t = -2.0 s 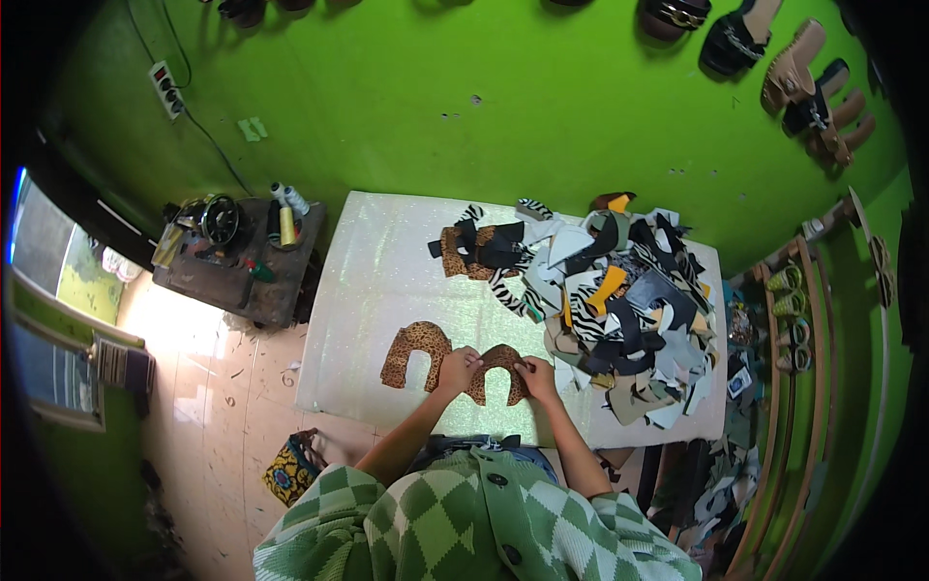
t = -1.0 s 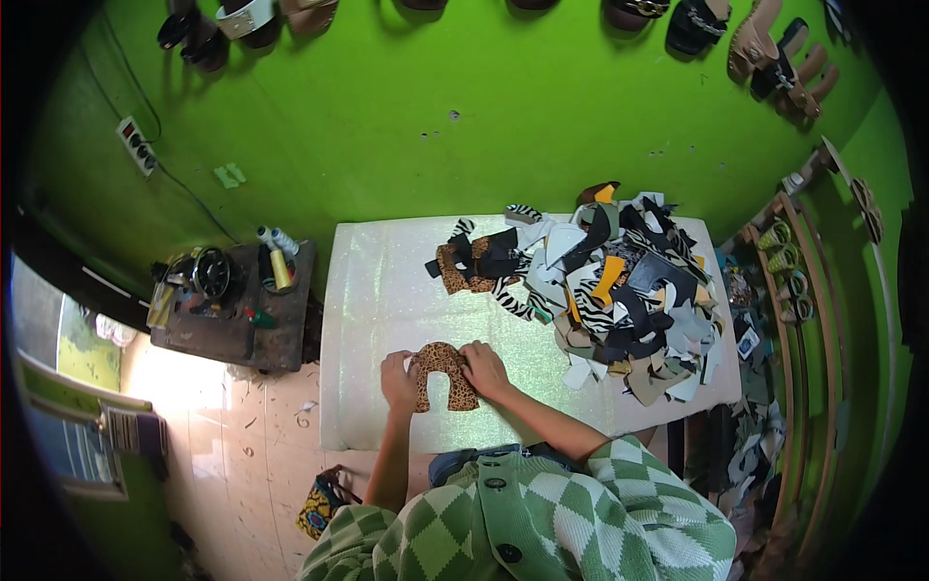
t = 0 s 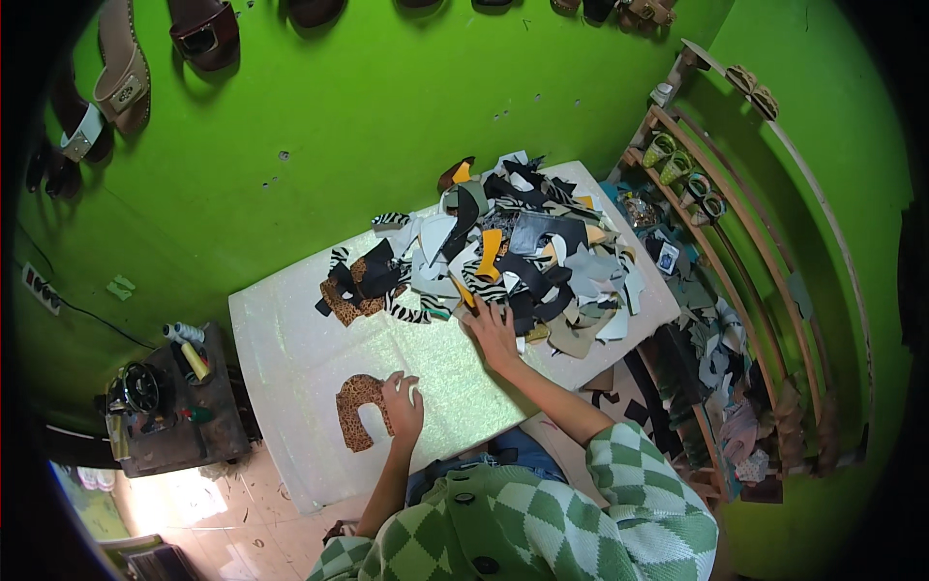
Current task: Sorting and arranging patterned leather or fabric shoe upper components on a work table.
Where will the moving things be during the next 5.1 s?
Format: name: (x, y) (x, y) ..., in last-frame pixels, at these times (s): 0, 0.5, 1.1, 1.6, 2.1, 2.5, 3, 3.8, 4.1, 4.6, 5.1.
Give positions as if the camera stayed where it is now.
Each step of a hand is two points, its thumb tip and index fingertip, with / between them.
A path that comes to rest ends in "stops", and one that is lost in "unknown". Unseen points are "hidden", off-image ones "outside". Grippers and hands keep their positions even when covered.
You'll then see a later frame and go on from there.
bunch of mixed leather cutouts: (523, 285) (519, 248) (542, 218) (548, 220) (565, 205) (560, 217) (568, 214) (528, 205) (551, 216) (568, 195) (559, 206)
leopard-print U-shaped piece: hidden hidden (509, 297) (509, 297) (504, 295) (505, 311) (511, 316) (453, 355) (449, 364) stops
white leather cutout: (504, 345) (504, 345) (504, 345) (515, 375) (501, 374) stops
left hand: (414, 394)/(413, 382) (419, 393)/(417, 381) (500, 339)/(495, 323) (493, 378)/(499, 366) (508, 321)/(484, 306) (488, 322)/(481, 319) (509, 325)/(496, 313) (447, 357)/(439, 346) (446, 369)/(432, 356) (450, 375)/(433, 352) (449, 376)/(433, 356)
right hand: (483, 329)/(469, 314) (516, 252)/(504, 244) (551, 229)/(551, 212) (559, 229)/(563, 217) (576, 221)/(579, 212) (569, 229)/(571, 220) (589, 230)/(589, 214) (554, 185)/(550, 185) (580, 194)/(571, 195) (593, 159)/(580, 160) (584, 146)/(594, 153)

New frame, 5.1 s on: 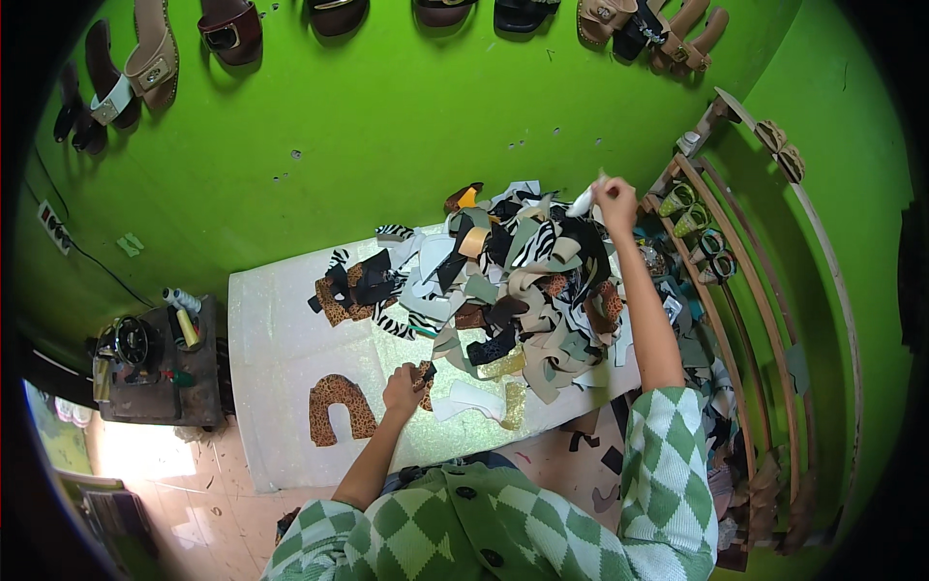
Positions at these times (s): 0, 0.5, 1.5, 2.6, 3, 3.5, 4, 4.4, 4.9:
bunch of mixed leather cutouts: (559, 244) (541, 291) hidden hidden hidden hidden hidden hidden hidden
leopard-print U-shaped piece: (424, 383) (426, 382) (417, 386) (417, 386) (426, 383) (404, 360) (366, 385) (360, 399) (395, 394)
leopard-print half-moon toe piece: hidden hidden hidden (410, 302) (444, 362) (429, 342) (374, 343) (372, 354) (403, 356)
white leather cutout: (472, 399) (472, 399) (472, 399) (472, 399) (472, 399) (473, 379) (471, 391) (469, 400) (469, 400)
left hand: (425, 393)/(413, 370) (430, 383)/(421, 353) (433, 302)/(428, 274) (398, 306)/(401, 306) (437, 380)/(430, 370) (403, 356)/(398, 354) (365, 366)/(366, 366) (360, 374)/(368, 373) (398, 399)/(399, 393)
right hand: (595, 186)/(604, 194) (528, 249)/(519, 242) (509, 255)/(511, 252) (441, 319)/(441, 301) (453, 348)/(452, 353) (491, 395)/(493, 390) (434, 394)/(425, 385) (420, 338)/(413, 339) (404, 363)/(400, 362)

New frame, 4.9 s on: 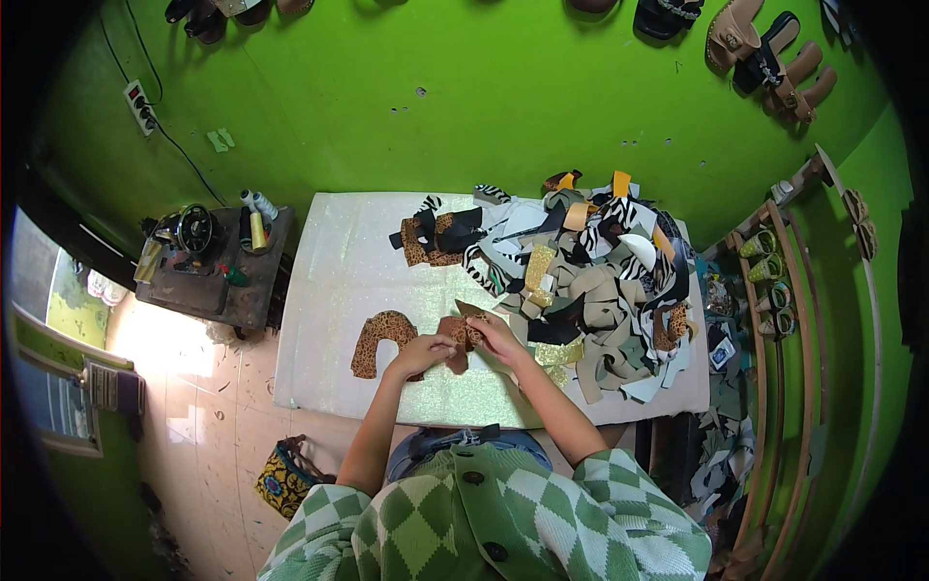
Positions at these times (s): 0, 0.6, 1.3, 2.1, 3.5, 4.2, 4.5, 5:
leopard-print U-shaped piece: (451, 346) (483, 352) (500, 376) (466, 374) stops
leopard-print half-moon toe piece: (470, 312) (511, 364) (555, 361) (509, 394) (482, 361) (460, 360) stops
left hand: (452, 352)/(454, 347) (474, 341)/(470, 323) (496, 371)/(493, 365) (443, 378)/(443, 365) (438, 382)/(445, 378) (455, 366)/(451, 358) (449, 366)/(447, 362) (444, 371)/(438, 367)
right hand: (470, 319)/(465, 317) (502, 377)/(512, 367) (547, 368)/(555, 363) (516, 405)/(523, 398) (483, 372)/(485, 370) (471, 367)/(468, 365) (474, 372)/(477, 366) (476, 374)/(486, 372)

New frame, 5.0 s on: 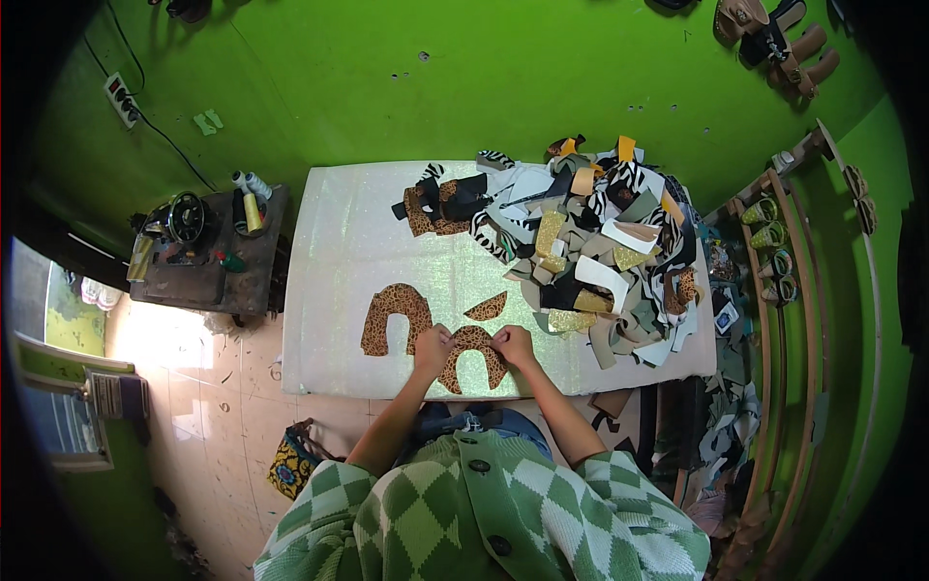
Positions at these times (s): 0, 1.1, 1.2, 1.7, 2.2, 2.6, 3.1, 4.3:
left hand: (455, 343)/(448, 339) (452, 368)/(455, 347) (450, 372)/(455, 350) (457, 375)/(458, 349) (456, 374)/(460, 349) (457, 374)/(460, 347) (467, 368)/(464, 344) (458, 353)/(453, 350)
right hand: (486, 344)/(496, 341) (485, 363)/(481, 346) (485, 364)/(480, 344) (480, 370)/(467, 345) (493, 367)/(483, 342) (504, 364)/(499, 339) (493, 365)/(484, 339) (496, 350)/(500, 346)

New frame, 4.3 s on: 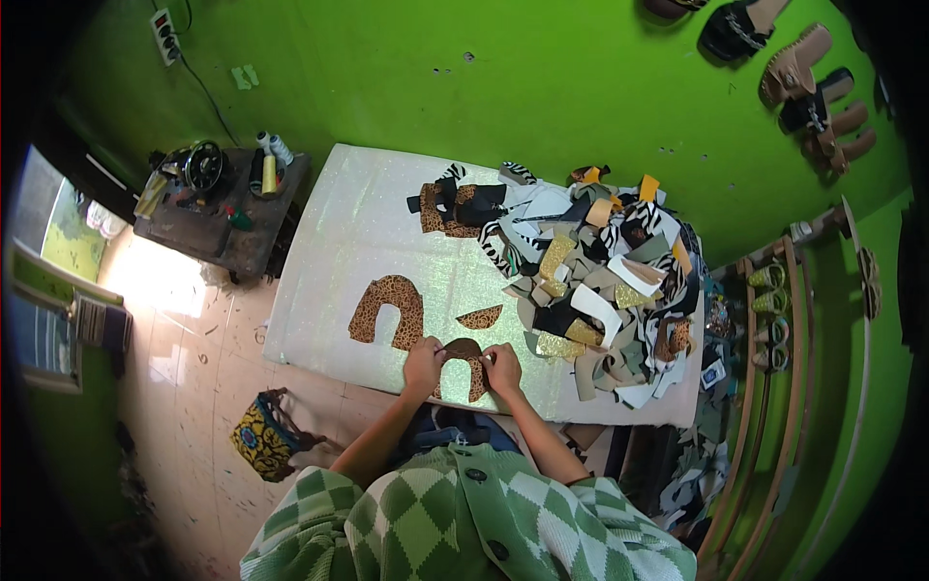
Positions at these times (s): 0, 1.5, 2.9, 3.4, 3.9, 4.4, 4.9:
leopard-print U-shaped piece: (460, 354) (393, 291) stops
leopard-print half-moon toe piece: (462, 346) (401, 284) stops
leopard-print U-shaped piece: hidden hidden (452, 184) (456, 273) (471, 341) (471, 349) (471, 349)
left hand: (444, 355)/(440, 351) (376, 304)/(371, 295) (444, 183)/(443, 178) (438, 276)/(439, 268) (444, 350)/(443, 343) (443, 330)/(441, 319) (462, 316)/(458, 303)
right hand: (482, 360)/(487, 356) (447, 313)/(450, 305) (472, 286)/(484, 265) (469, 294)/(476, 285) (483, 365)/(493, 367) (483, 321)/(505, 312) (474, 325)/(475, 316)

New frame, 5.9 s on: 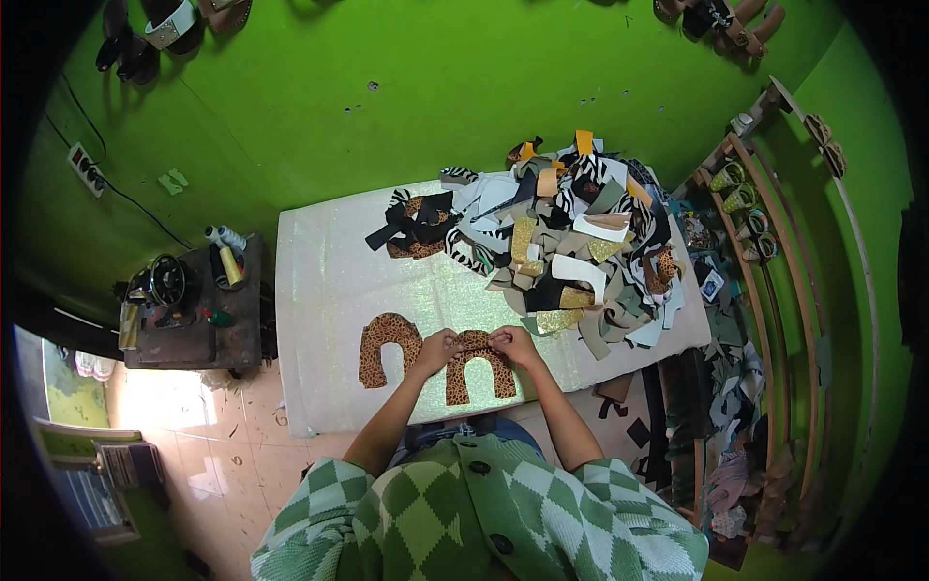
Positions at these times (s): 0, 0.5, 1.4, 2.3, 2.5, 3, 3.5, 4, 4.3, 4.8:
leopard-print half-moon toe piece: (473, 340) (475, 342) (475, 341) (475, 340) (475, 340) (476, 343) (476, 345) (454, 338) (397, 334) (383, 321)
leopard-print U-shaped piece: (478, 354) (479, 354) (476, 354) (478, 353) (478, 353) (478, 356) (477, 358) (460, 354) (406, 350) (391, 337)
left hand: (461, 348)/(457, 341) (460, 351)/(451, 349) (458, 355)/(455, 347) (461, 378)/(464, 355) (461, 377)/(463, 356) (460, 361)/(451, 346) (462, 360)/(455, 356) (434, 358)/(433, 355) (386, 351)/(384, 349) (373, 338)/(369, 332)
right hand: (487, 344)/(489, 337) (495, 346)/(500, 344) (495, 352)/(490, 345) (508, 375)/(495, 352) (509, 372)/(498, 354) (500, 356)/(509, 344) (496, 359)/(504, 356) (483, 348)/(484, 344) (431, 348)/(432, 344) (416, 334)/(419, 330)

